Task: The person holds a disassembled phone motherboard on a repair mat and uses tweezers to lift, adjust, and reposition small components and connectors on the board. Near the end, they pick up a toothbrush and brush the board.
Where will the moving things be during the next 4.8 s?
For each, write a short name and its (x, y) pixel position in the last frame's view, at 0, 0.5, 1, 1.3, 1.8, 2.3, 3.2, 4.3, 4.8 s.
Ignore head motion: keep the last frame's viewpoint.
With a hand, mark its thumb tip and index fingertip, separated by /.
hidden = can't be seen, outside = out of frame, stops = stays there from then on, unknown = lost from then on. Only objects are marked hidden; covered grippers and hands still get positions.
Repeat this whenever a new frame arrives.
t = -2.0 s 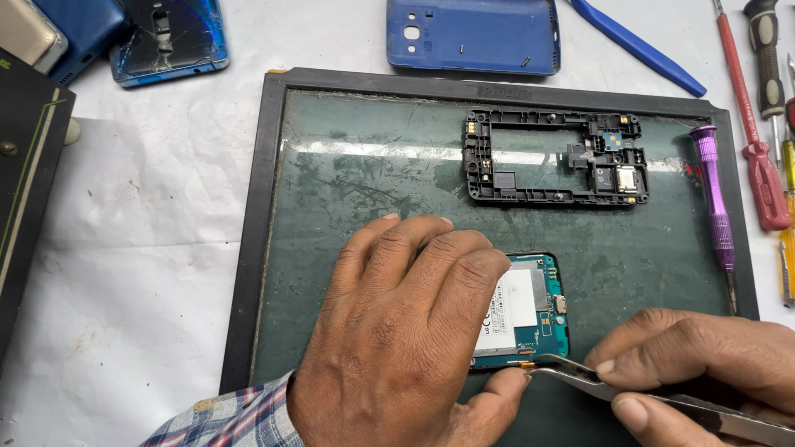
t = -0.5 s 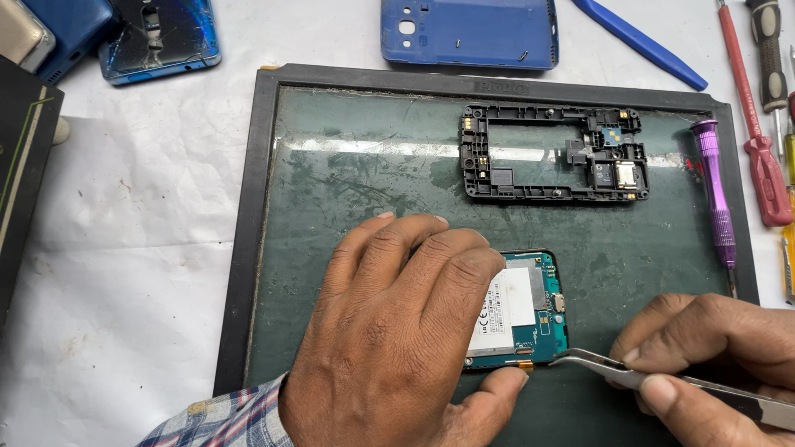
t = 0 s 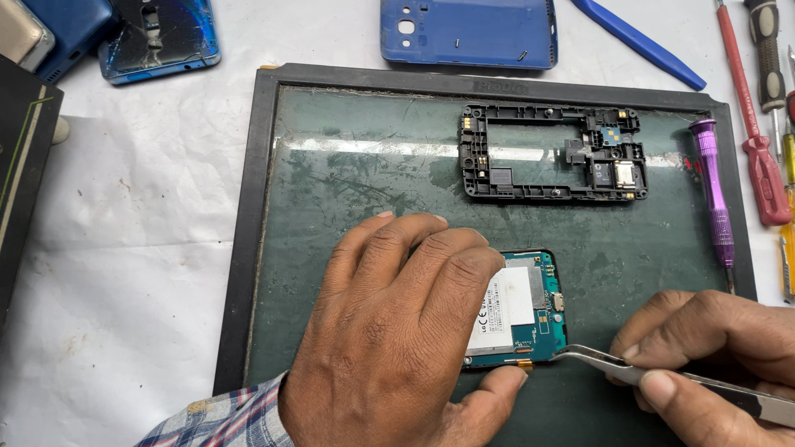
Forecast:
opened phone with teal motherboard: (496, 309) (496, 312) (507, 320) (517, 328) (520, 332) (512, 311) (506, 333) stops
curved metal tweezers: (689, 386) (691, 388) (695, 330) (705, 334) (706, 330) (706, 367) (688, 383) (668, 398) (669, 417)
right hand: (652, 374)/(646, 359) (656, 375)/(649, 358) (664, 311)/(659, 299) (665, 309)/(668, 298) (667, 308)/(667, 296) (666, 355)/(660, 338) (644, 375)/(636, 356) (629, 386)/(621, 367) (628, 406)/(619, 392)

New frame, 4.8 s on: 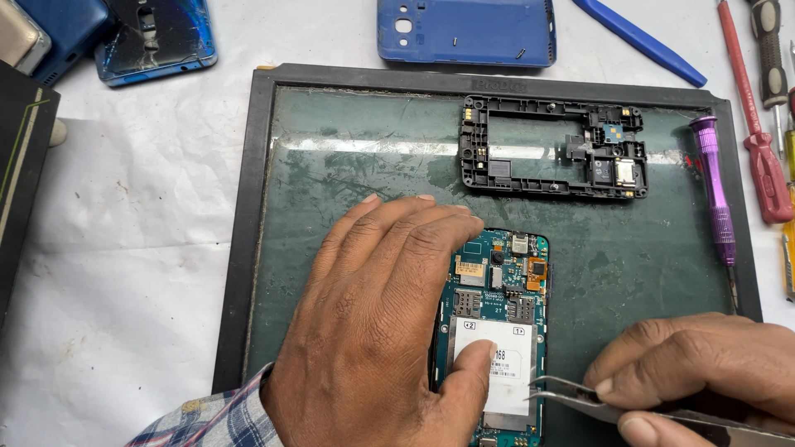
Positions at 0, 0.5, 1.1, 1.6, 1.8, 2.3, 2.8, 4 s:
opened phone with teal motherboard: (491, 337) (490, 338) (482, 344) (487, 346) (491, 345) (475, 348) (442, 361) (534, 350)
curved metal tweezers: (665, 422) (656, 429) (628, 435) (572, 425) (563, 425) (635, 430) (641, 405) (730, 326)
small blue power button: hidden hidden hidden hidden hidden (424, 286) (392, 298) hidden
right hand: (623, 411)/(614, 396) (616, 421)/(604, 401) (590, 436)/(573, 407) (586, 438)/(575, 406) (591, 441)/(576, 412) (609, 412)/(583, 381) (599, 387)/(604, 361) (690, 326)/(693, 293)

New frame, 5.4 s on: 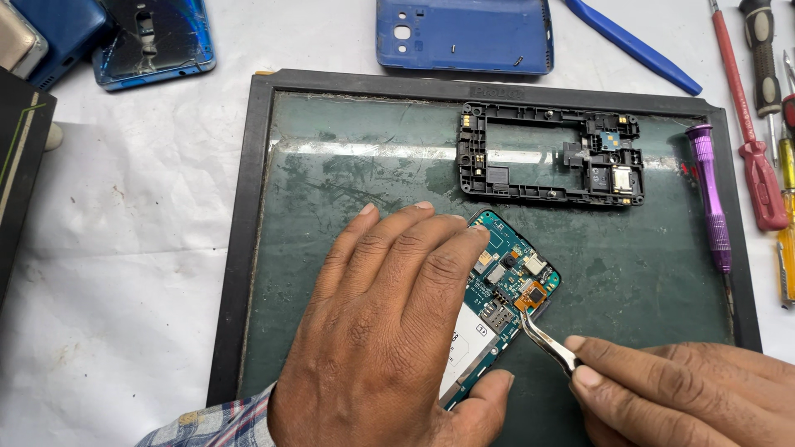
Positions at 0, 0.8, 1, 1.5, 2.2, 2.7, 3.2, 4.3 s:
opened phone with teal motherboard: (481, 317) (478, 319) (475, 322) (475, 325) (472, 337) (518, 352) (495, 359) (583, 408)
curved metal tweezers: (562, 354) (557, 355) (556, 358) (569, 356) (724, 379) outside (766, 415) (769, 365)
long dark volume button strip: (542, 308) (541, 310) (539, 314) (541, 322) (544, 333) (612, 361) (559, 372) hidden
left hand: (493, 375)/(470, 235) (489, 381)/(475, 270) (488, 385)/(479, 274) (491, 383)/(475, 274) (507, 401)/(439, 256) (562, 440)/(461, 258) (529, 428)/(446, 299) (560, 384)/(562, 286)
right hand: (580, 412)/(577, 373) (579, 416)/(571, 376) (581, 415)/(573, 382) (580, 401)/(592, 369) (687, 354)/(685, 349) (729, 374)/(718, 356) (715, 379)/(707, 361) (766, 360)/(713, 318)

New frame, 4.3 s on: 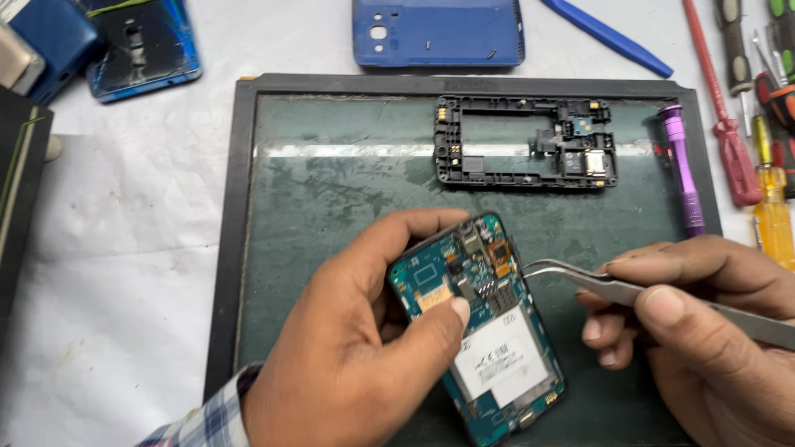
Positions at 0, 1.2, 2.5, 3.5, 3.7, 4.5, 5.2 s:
opened phone with teal motherboard: (482, 332) outside outside (276, 416) (310, 339) (372, 286) (377, 340)
curved metal tweezers: (671, 304) outside (165, 235) (571, 232) (572, 216) (594, 199) (571, 253)
long dark volume button strip: hidden hidden (491, 328) (476, 259) (481, 253) (476, 230) hidden
left hand: (458, 311)/(472, 237) outside outside/(200, 428) (238, 376)/(294, 281) (277, 312)/(330, 245) (313, 258)/(355, 204) (344, 314)/(385, 248)
right hand: (666, 299)/(630, 269) outside (133, 238)/(152, 210) (572, 229)/(536, 224) (556, 212)/(534, 213) (571, 200)/(547, 187) (496, 250)/(495, 242)

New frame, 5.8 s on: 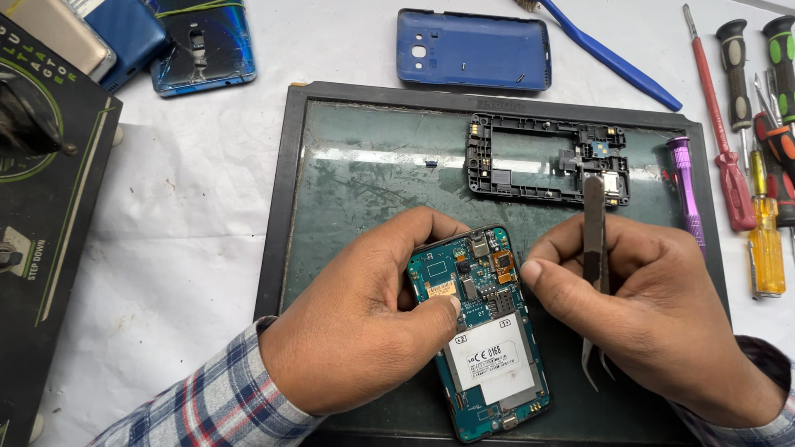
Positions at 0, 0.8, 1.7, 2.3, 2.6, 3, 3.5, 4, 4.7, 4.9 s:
opened phone with teal motherboard: (481, 333) (380, 384) (405, 382) (462, 270) (470, 265) (469, 267) (464, 265) (458, 267) stops
curved metal tweezers: (595, 267) (424, 137) (587, 224) (604, 218) (608, 216) (608, 217) (595, 220) stops
left hand: (454, 312)/(479, 265) (353, 354)/(387, 301) (375, 348)/(413, 288) (424, 243)/(445, 192) (433, 237)/(451, 188) (431, 239)/(449, 191) (427, 239)/(445, 190) (416, 237)/(436, 189) (421, 236)/(439, 185) (423, 238)/(438, 186)
right hand: (540, 276)/(543, 272) (385, 178)/(412, 180) (617, 214)/(580, 221) (595, 206)/(591, 218) (596, 205)/(591, 215) (593, 207)/(587, 215) (572, 206)/(545, 220) (579, 208)/(552, 225) (576, 208)/(553, 236) (576, 207)/(554, 236)

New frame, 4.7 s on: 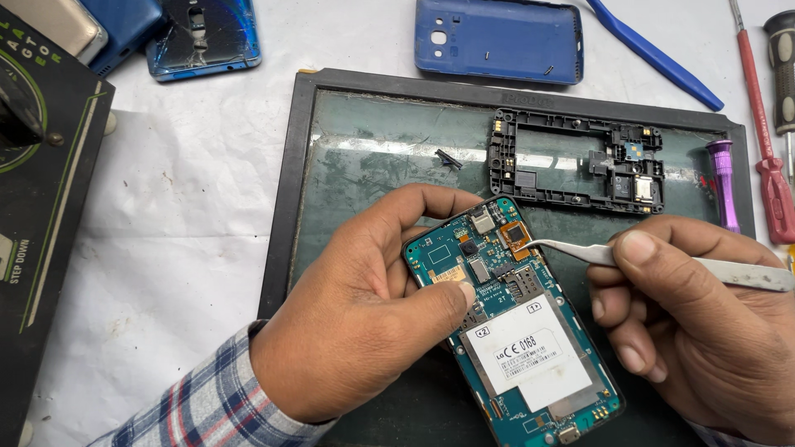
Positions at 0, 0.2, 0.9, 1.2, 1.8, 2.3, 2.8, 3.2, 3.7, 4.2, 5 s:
opened phone with teal motherboard: (513, 325) (511, 323) (510, 323) (505, 323) (511, 325) (510, 322) (510, 322) (505, 315) (504, 318) (505, 328) (500, 347)
left hand: (469, 290)/(487, 217) (472, 290)/(486, 218) (466, 291)/(480, 221) (462, 293)/(479, 218) (466, 288)/(478, 215) (461, 286)/(475, 213) (465, 284)/(475, 218) (462, 283)/(469, 212) (462, 287)/(471, 215) (465, 299)/(480, 223) (471, 315)/(493, 244)
right hand: (645, 243)/(610, 270) (644, 240)/(611, 271) (638, 244)/(608, 271) (640, 244)/(609, 271) (651, 237)/(608, 267) (657, 239)/(614, 267) (650, 241)/(612, 268) (654, 241)/(612, 271) (658, 241)/(614, 271) (659, 239)/(623, 276) (665, 241)/(622, 272)

